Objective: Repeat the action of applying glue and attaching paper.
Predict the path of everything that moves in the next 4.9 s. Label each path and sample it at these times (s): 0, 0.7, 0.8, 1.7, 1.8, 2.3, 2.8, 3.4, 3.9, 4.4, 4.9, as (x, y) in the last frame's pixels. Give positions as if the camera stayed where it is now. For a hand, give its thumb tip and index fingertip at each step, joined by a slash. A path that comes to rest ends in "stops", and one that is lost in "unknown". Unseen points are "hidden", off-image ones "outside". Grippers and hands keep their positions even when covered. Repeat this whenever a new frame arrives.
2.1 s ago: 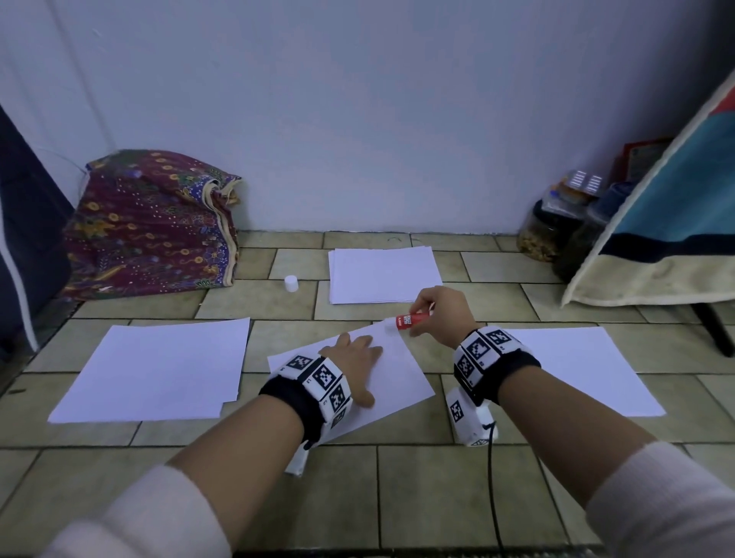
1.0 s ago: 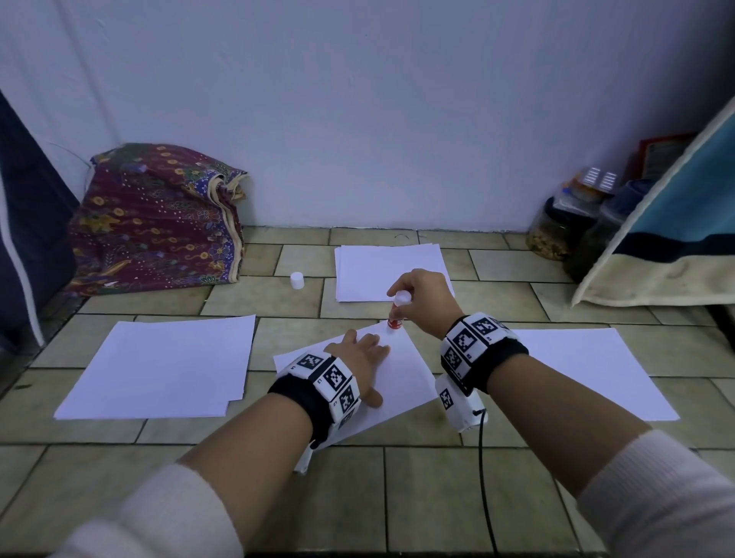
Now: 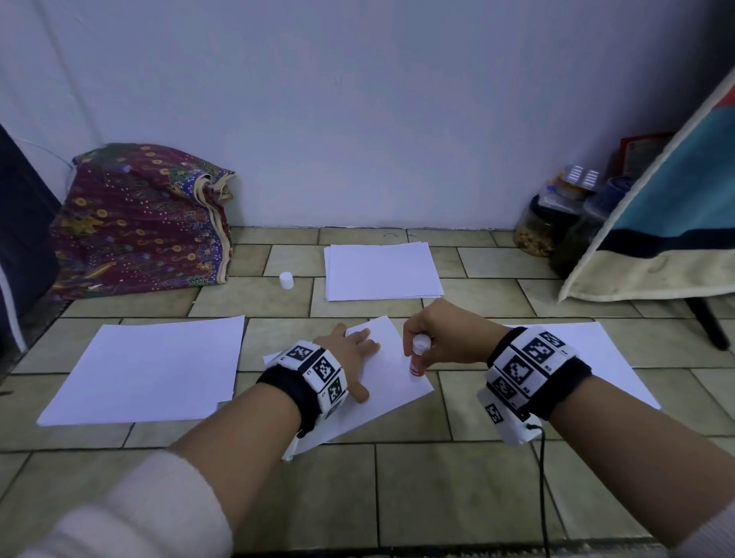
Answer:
red and white glue stick: (419, 356) (409, 323) (405, 320) (391, 323) (396, 331) (415, 361) (442, 364) (418, 321) (411, 314) (414, 314) (426, 333)
white paper sheet: (351, 379) (358, 393) (359, 391) (371, 388) (372, 389) (371, 388) (377, 385) (371, 378) (369, 374) stops
left hand: (363, 397)/(378, 341) (376, 390)/(378, 344) (373, 389)/(370, 340) (379, 380)/(373, 331) (379, 381)/(373, 332) (380, 381)/(374, 329) (375, 391)/(353, 336) (379, 378)/(377, 342) (379, 377)/(384, 330) (376, 375)/(389, 338) (377, 374)/(391, 337)
right hand: (417, 366)/(410, 355) (406, 326)/(401, 316) (401, 321)/(398, 311) (389, 325)/(384, 314) (394, 336)/(388, 323) (410, 373)/(406, 355) (427, 364)/(438, 356) (410, 317)/(414, 310) (408, 319)/(411, 296) (408, 314)/(411, 304) (426, 338)/(426, 325)

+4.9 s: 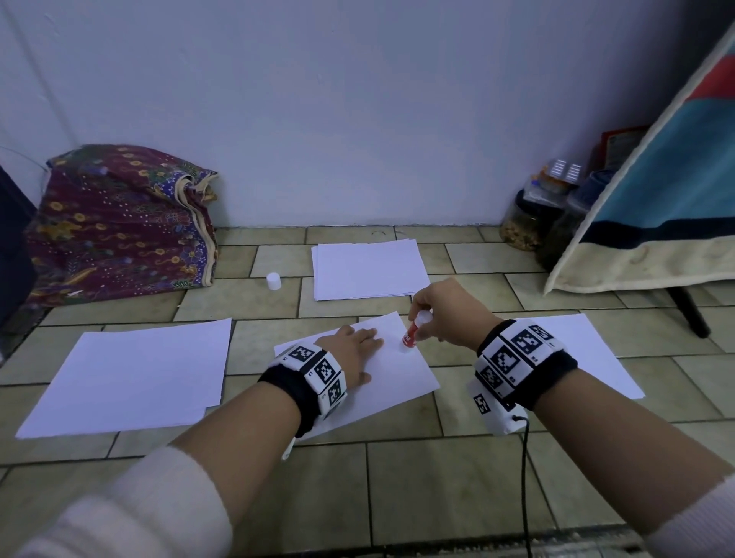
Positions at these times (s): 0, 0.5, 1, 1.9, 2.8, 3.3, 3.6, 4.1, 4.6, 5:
red and white glue stick: (415, 330) (425, 336) (411, 308) (412, 355) (442, 282) (356, 291) (294, 294) (285, 293) stops
white paper sheet: (357, 373) (371, 387) (374, 390) (376, 390) (380, 382) (376, 374) stops
white paper sheet: (577, 351) (577, 351) (577, 351) (577, 351) (577, 351) (577, 351) (577, 351) (577, 351) (577, 351) (548, 357)
left hand: (367, 373)/(380, 336) (375, 385)/(362, 343) (379, 380)/(364, 336) (378, 381)/(374, 331) (346, 385)/(336, 343) (346, 390)/(319, 334) unknown
right hand: (415, 335)/(414, 322) (417, 329)/(429, 320) (411, 308)/(407, 293) (413, 360)/(406, 346) (458, 277)/(461, 279) (347, 305)/(350, 295) (291, 304)/(302, 302) (303, 295)/(313, 271) (490, 385)/(510, 314) (510, 379)/(523, 335)

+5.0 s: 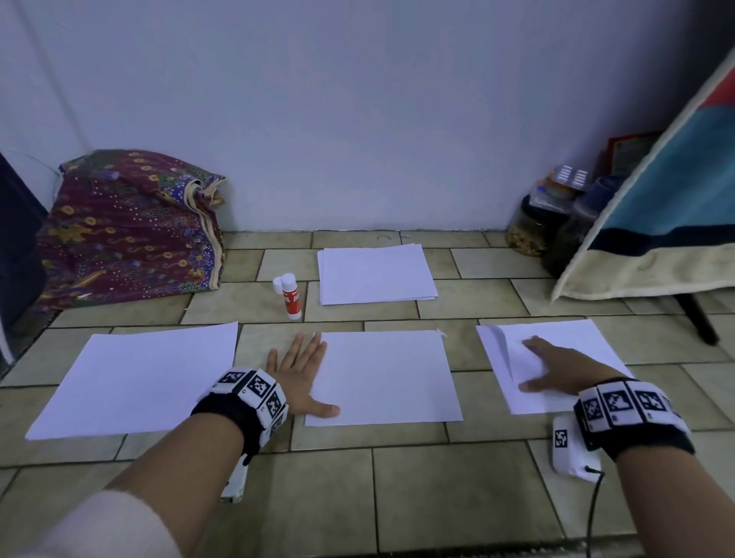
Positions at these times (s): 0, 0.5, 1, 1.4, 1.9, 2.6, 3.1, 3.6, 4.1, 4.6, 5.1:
white paper sheet: (559, 364) (488, 342) (395, 366) (397, 369) (393, 373) (394, 374) (391, 376) (388, 376) stops
left hand: (347, 410)/(325, 339) (356, 412)/(324, 338) (346, 408)/(321, 339) (347, 411)/(321, 339) (346, 411)/(321, 340) (345, 412)/(319, 339) (353, 412)/(315, 338) (341, 411)/(306, 338) (340, 411)/(305, 339) (340, 411)/(306, 337) (335, 423)/(304, 339)
right hand: (517, 385)/(530, 340) (433, 344)/(434, 320) (336, 384)/(366, 356) (341, 383)/(374, 351) (337, 379)/(367, 354) (337, 381)/(367, 353) (338, 395)/(356, 355) (337, 399)/(346, 360) (337, 392)/(345, 359) (337, 382)/(345, 356) (312, 392)/(346, 359)

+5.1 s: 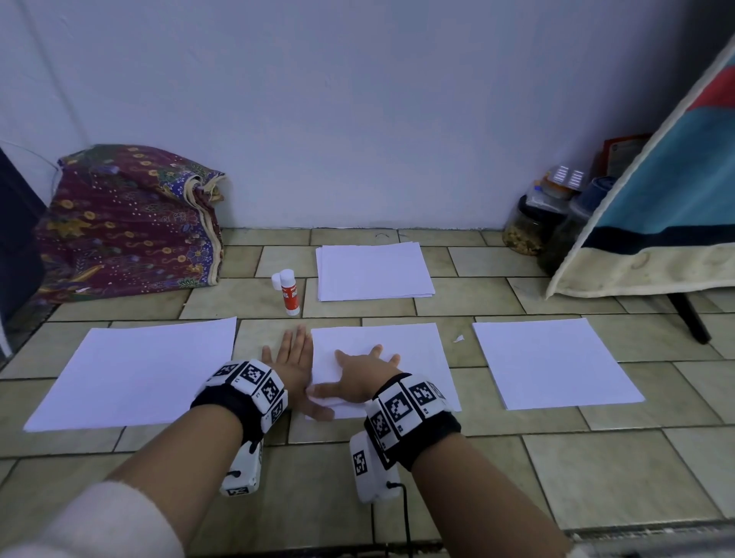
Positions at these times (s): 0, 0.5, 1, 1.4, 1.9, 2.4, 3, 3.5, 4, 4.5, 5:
white paper sheet: (381, 369) (381, 370) (380, 370) (380, 370) (381, 370) (374, 401) (376, 406) (378, 408) (391, 392) (396, 371) (391, 375)
left hand: (332, 418)/(302, 335) (327, 368)/(304, 331) (328, 404)/(318, 334) (324, 404)/(319, 335) (322, 408)/(320, 333) (352, 396)/(347, 358) (353, 426)/(330, 338) (350, 419)/(326, 338) (338, 423)/(333, 330) (358, 401)/(333, 328) (355, 402)/(323, 331)
right hand: (310, 386)/(343, 355) (342, 401)/(345, 354) (344, 400)/(346, 348) (343, 387)/(354, 337) (412, 368)/(432, 333) (373, 365)/(372, 349) (349, 386)/(344, 343) (377, 382)/(398, 342) (333, 402)/(343, 366) (347, 398)/(339, 345) (419, 359)/(425, 343)

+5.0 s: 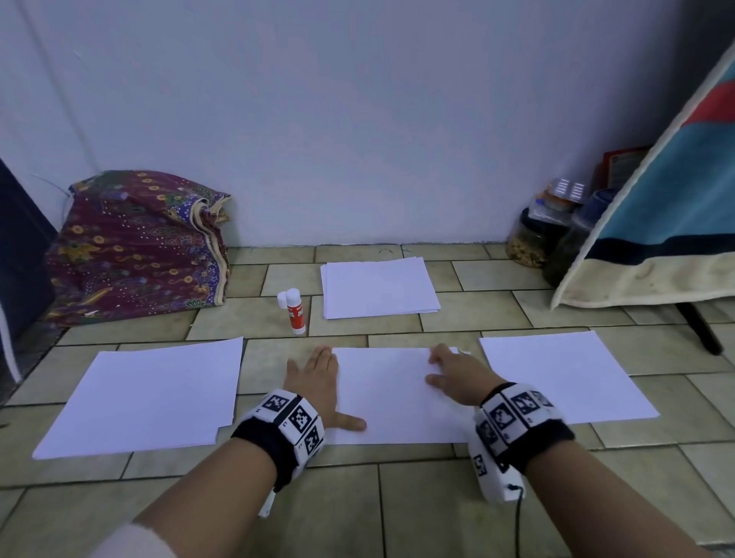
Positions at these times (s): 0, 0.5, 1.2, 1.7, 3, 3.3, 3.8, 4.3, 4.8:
white paper sheet: (399, 394) (394, 410) (391, 428) (395, 426) (383, 397) (383, 396) (391, 330) (384, 268) (376, 283)
left hand: (363, 422)/(330, 350) (366, 422)/(370, 354) (351, 421)/(329, 355) (348, 395)/(331, 361) (336, 455)/(326, 349) unknown
right hand: (426, 377)/(433, 360) (444, 371)/(442, 361) (363, 409)/(355, 363) (395, 387)/(390, 361) (427, 391)/(432, 332) (428, 412)/(422, 382) (440, 331)/(422, 304) (426, 270)/(419, 254) (420, 286)/(411, 272)

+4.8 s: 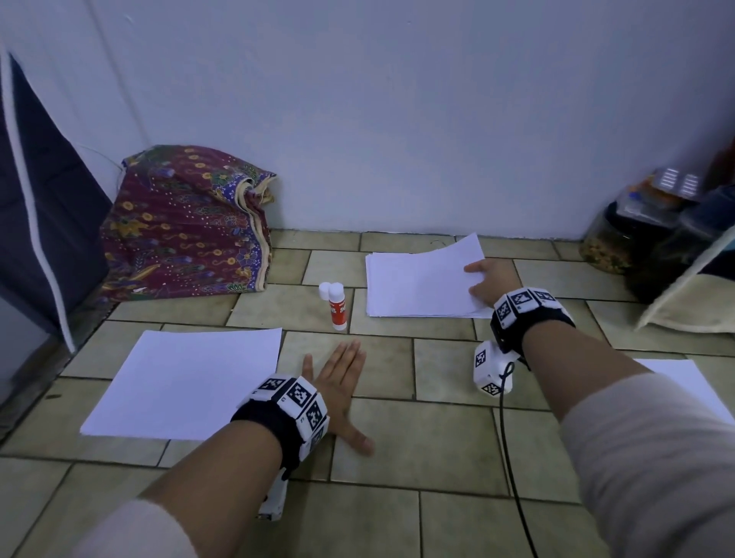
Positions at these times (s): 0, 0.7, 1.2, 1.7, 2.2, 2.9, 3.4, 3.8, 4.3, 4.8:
red and white glue stick: (338, 307) (338, 307) (338, 307) (338, 307) (338, 307) (338, 307) (338, 307) (338, 307) (428, 325) (445, 329)
white paper sheet: (187, 382) (187, 382) (187, 382) (187, 382) (179, 380) (377, 407) stops
left hand: (370, 450)/(360, 351) (369, 448)/(358, 349) (372, 441)/(354, 351) (296, 404)/(249, 328) (240, 365)/(232, 348) (456, 450)/(415, 397) (396, 452)/(405, 377) (397, 455)/(396, 381) (398, 449)/(407, 378) (402, 426)/(403, 360)
right hand: (476, 287)/(466, 270) (457, 331)/(493, 297) (464, 471)/(496, 363) (462, 468)/(496, 363) (463, 468)/(496, 363) (466, 467)/(496, 360) (416, 321)/(418, 317) (335, 307)/(342, 294) (411, 320)/(419, 311) (434, 336)/(446, 317)

